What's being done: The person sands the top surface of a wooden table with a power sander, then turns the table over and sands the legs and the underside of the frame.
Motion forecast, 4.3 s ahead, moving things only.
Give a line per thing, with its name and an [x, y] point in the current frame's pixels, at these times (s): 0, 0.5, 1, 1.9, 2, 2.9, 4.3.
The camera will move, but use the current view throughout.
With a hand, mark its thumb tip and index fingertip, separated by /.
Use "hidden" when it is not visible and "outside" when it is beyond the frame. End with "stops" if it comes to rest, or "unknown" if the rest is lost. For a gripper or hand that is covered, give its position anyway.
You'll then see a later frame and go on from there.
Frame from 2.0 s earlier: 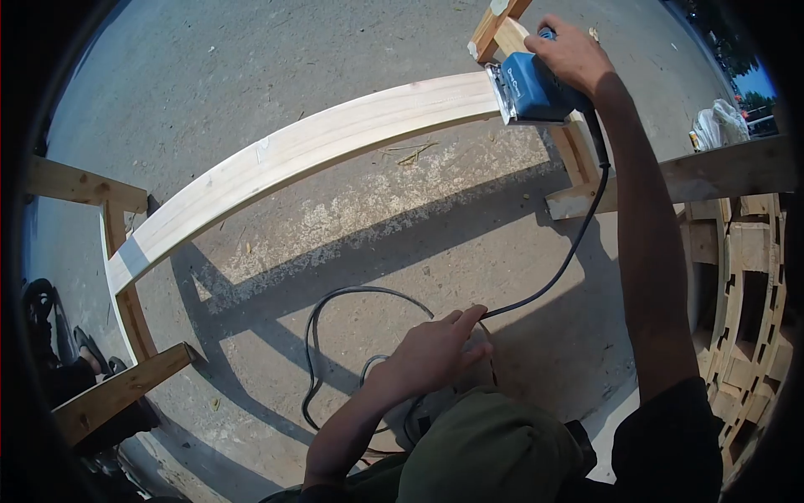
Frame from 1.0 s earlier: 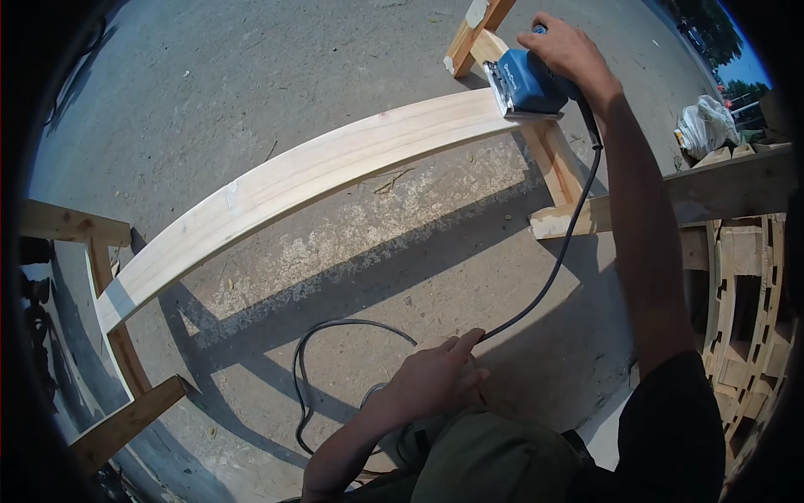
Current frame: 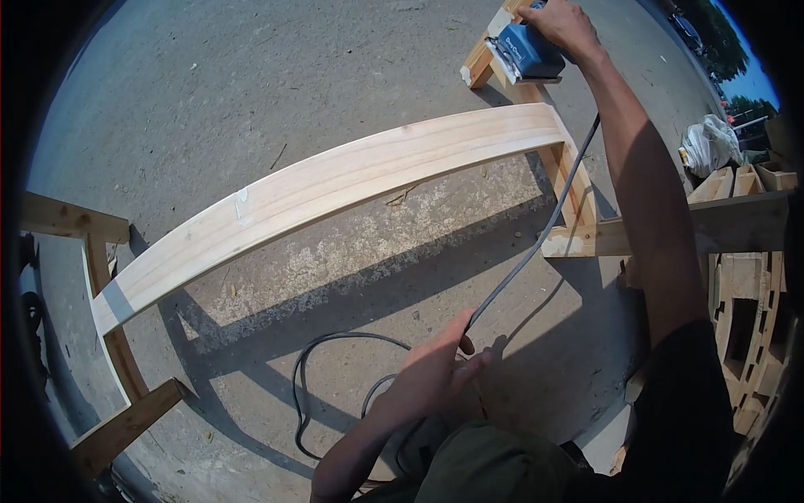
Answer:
blue power sander: [529, 50] [581, 142] [537, 56] [579, 129] [570, 124] [600, 182] [505, 132]
black power cord: [472, 321] [486, 346] [480, 331] [489, 363] [494, 364] [374, 389] [379, 437]
left hand: [488, 360]/[470, 310] [492, 384]/[481, 341] [491, 376]/[477, 325] [499, 409]/[487, 357] [502, 407]/[492, 358] [382, 436]/[370, 370] [393, 468]/[377, 393]
right hand: [528, 2]/[548, 7] [590, 101]/[616, 80] [536, 17]/[561, 2] [587, 90]/[606, 71] [577, 84]/[593, 68] [624, 134]/[623, 165] [495, 93]/[503, 75]

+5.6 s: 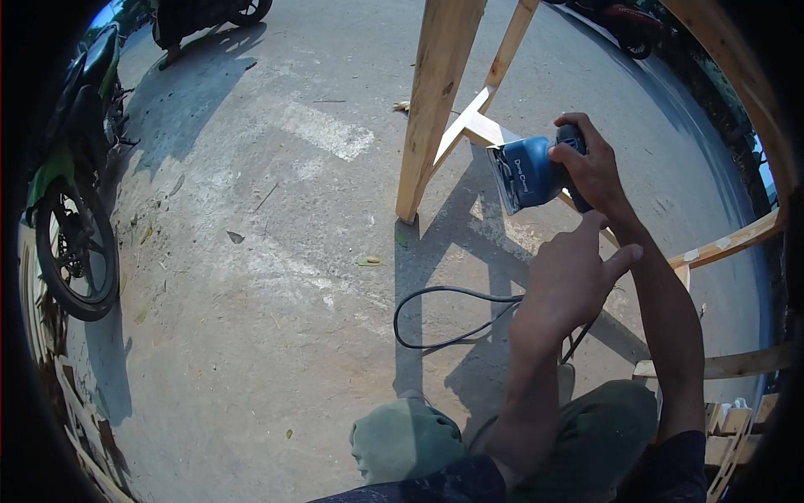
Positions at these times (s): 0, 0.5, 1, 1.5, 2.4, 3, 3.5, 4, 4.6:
blue power sander: [534, 172] [535, 150] [589, 153] hidden hidden hidden hidden hidden hidden
black power cord: [509, 299] [507, 295] [475, 312] hidden hidden hidden outside hidden hidden
left hand: [643, 261]/[607, 236] [538, 200]/[502, 192] [425, 281]/[371, 286] unknown
right hand: [554, 151]/[560, 123] [567, 144]/[565, 136] [626, 128]/[608, 129] unknown

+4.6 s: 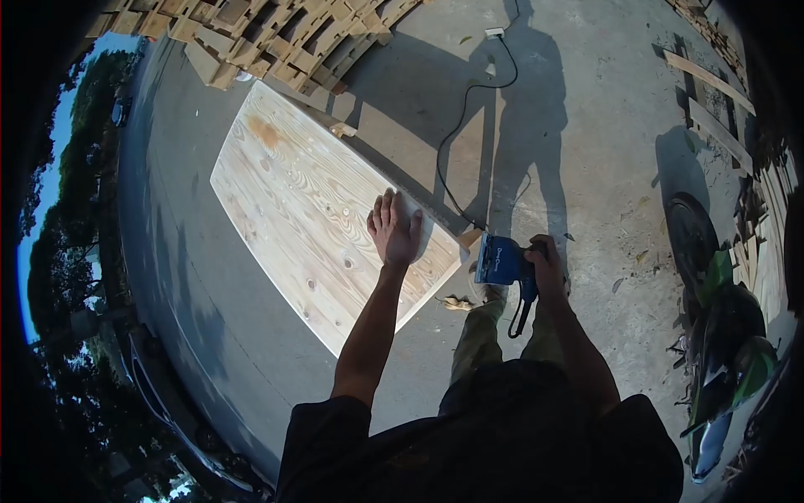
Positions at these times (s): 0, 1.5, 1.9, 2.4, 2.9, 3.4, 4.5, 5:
blue power sander: [504, 262] [488, 246] [475, 220] [481, 219] [467, 204] [466, 205] [428, 175] [412, 158]
black power cord: [450, 195] [494, 197] [489, 167] [482, 162] [469, 151] [462, 147] [427, 132] [418, 119]
left hand: [418, 213]/[396, 193] [418, 240]/[405, 218] [425, 241]/[418, 216] [406, 216]/[383, 193] [387, 160]/[355, 155] [381, 170]/[356, 159] [359, 150]/[343, 145] [324, 118]/[309, 122]
right hand: [528, 256]/[532, 242] [507, 236]/[507, 226] [479, 206]/[475, 203] [485, 213]/[479, 206] [468, 201]/[464, 196] [472, 204]/[469, 198] [436, 173]/[434, 169] [411, 159]/[407, 156]

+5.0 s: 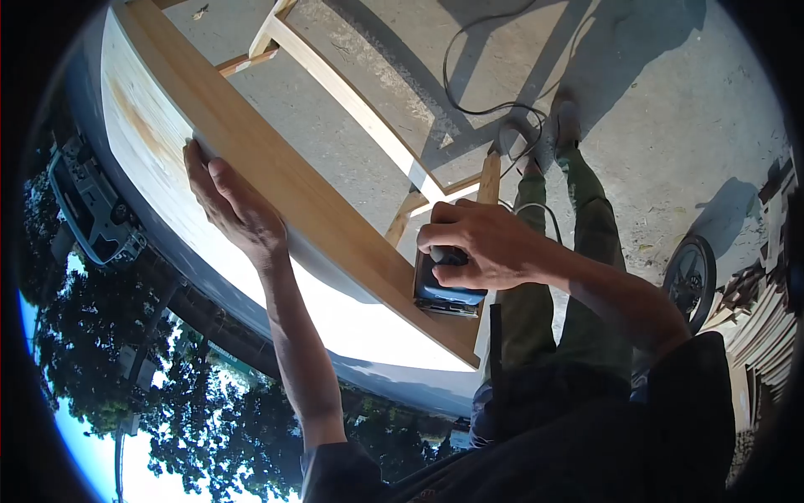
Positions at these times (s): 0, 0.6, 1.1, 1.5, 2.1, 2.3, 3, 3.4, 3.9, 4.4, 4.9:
blue power sander: [448, 277] [425, 255] [375, 206] [334, 161] [264, 108] [264, 102] [268, 96] [181, 24] [204, 46] [179, 15] hidden
black power cord: [484, 112] [484, 109] [484, 93] [471, 75] outside outside outside outside outside outside hidden
left hand: [218, 175]/[192, 141] [236, 179]/[201, 140] [214, 159]/[191, 128] [174, 117]/[165, 103] [135, 89]/[136, 89] [134, 81]/[135, 82] [128, 59]/[130, 67] [121, 55]/[123, 63] [113, 43]/[117, 41] [115, 38]/[116, 39] [119, 32]/[119, 38]
right hand: [446, 276]/[438, 252] [439, 254]/[441, 227] [391, 201]/[394, 175] [348, 140]/[354, 119] [279, 83]/[289, 64] [279, 76]/[293, 59] [283, 78]/[297, 59] [196, 7]/outside [222, 29]/[232, 12] outside unknown

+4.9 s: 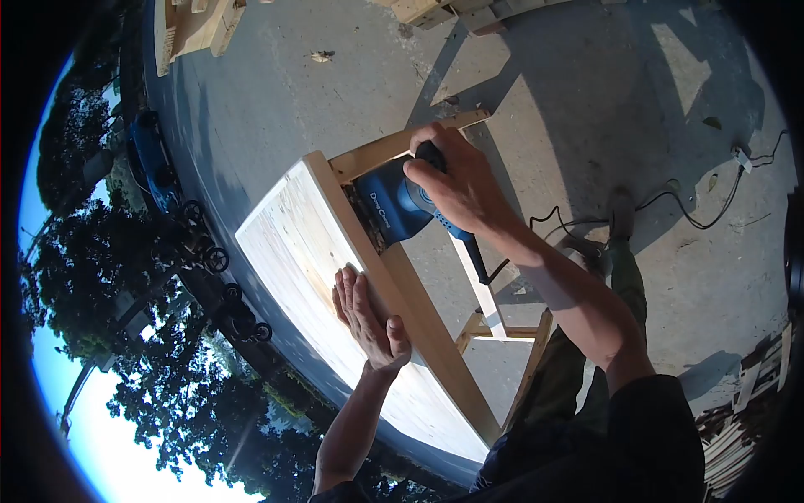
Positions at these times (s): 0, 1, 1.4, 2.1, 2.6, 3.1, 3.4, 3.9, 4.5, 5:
blue power sander: [396, 201] [375, 163] [381, 175] [439, 303] [490, 404] [511, 439] [517, 451] [516, 448] [484, 395] [419, 264]
black power cord: [553, 214] [536, 168] [540, 180] [560, 318] [556, 379] [559, 407] [586, 404] [580, 404] [558, 361] [596, 290]
left hand: [393, 319]/[357, 274] [396, 318]/[356, 274] [396, 317]/[359, 273] [392, 324]/[356, 276] [384, 328]/[355, 284] [378, 343]/[356, 316] [418, 394]/[398, 362] [409, 379]/[388, 345] [373, 337]/[341, 299] [385, 335]/[349, 301]
right hand: [413, 173]/[423, 157] [387, 125]/[397, 111] [390, 138]/[405, 123] [456, 282]/[464, 263] [505, 399]/[511, 386] [517, 436]/[523, 426] [524, 450]/[530, 441] [523, 446]/[528, 438] [499, 389]/[504, 377] [439, 236]/[445, 217]

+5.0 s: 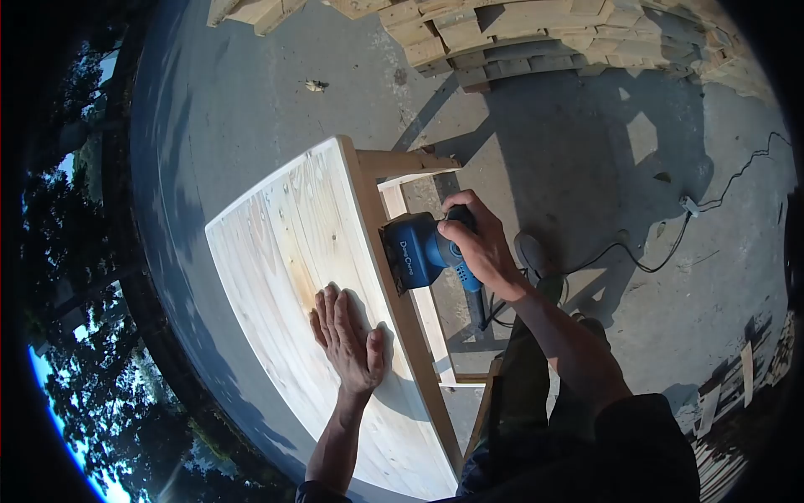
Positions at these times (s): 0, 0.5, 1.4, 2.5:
blue power sander: [418, 249] [377, 137] [427, 151] [375, 175]
black power cord: [578, 268] [537, 148] [460, 210] [474, 212]
left hand: [372, 324]/[335, 288] [366, 296]/[323, 268] [380, 232]/[315, 242] [327, 272]/[305, 307]
right hand: [441, 223]/[448, 208] [402, 116]/[409, 107] [442, 131]/[444, 129] [391, 162]/[374, 143]

